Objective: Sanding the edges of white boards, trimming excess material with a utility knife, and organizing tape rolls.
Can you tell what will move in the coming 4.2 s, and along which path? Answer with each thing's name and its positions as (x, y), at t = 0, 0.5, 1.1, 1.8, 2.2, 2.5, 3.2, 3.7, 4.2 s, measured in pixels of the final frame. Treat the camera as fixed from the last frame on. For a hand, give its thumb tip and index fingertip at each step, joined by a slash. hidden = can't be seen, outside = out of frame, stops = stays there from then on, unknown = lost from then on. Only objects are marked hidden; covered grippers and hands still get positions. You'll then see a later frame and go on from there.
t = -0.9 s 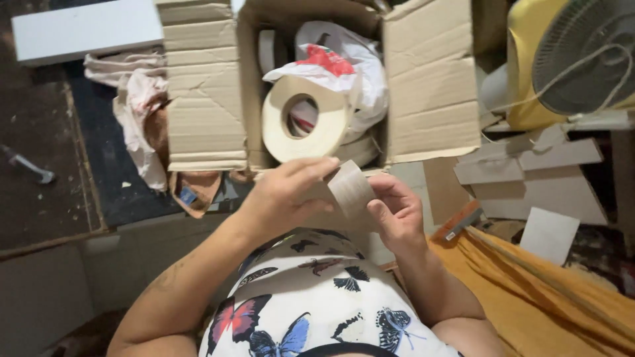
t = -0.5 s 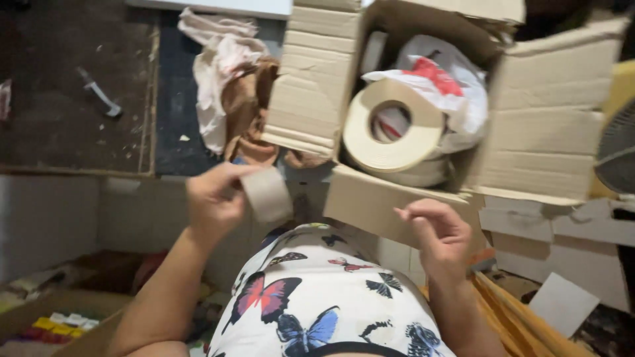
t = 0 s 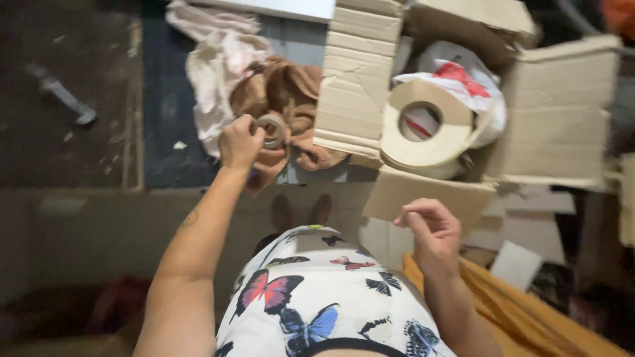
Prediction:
cardboard box: (444, 104) (444, 104) (452, 115) (450, 94) (447, 99) (437, 95) (446, 97) (449, 103) (450, 105)
left hand: (257, 130)/(253, 130) (317, 149)/(312, 137) (375, 169)/(394, 157) (385, 144)/(363, 130) (348, 182)/(349, 193) (368, 185)/(380, 188) (379, 193)/(386, 191) (420, 181)/(379, 177) (444, 149)/(382, 163)
right hand: (409, 213)/(408, 210) (452, 239)/(453, 235) (476, 196)/(510, 166) (484, 145)/(517, 109) (495, 73)/(520, 39) (550, 51)/(522, 47) (556, 53)/(519, 10) (503, 40)/(458, 31) (471, 74)/(442, 27)

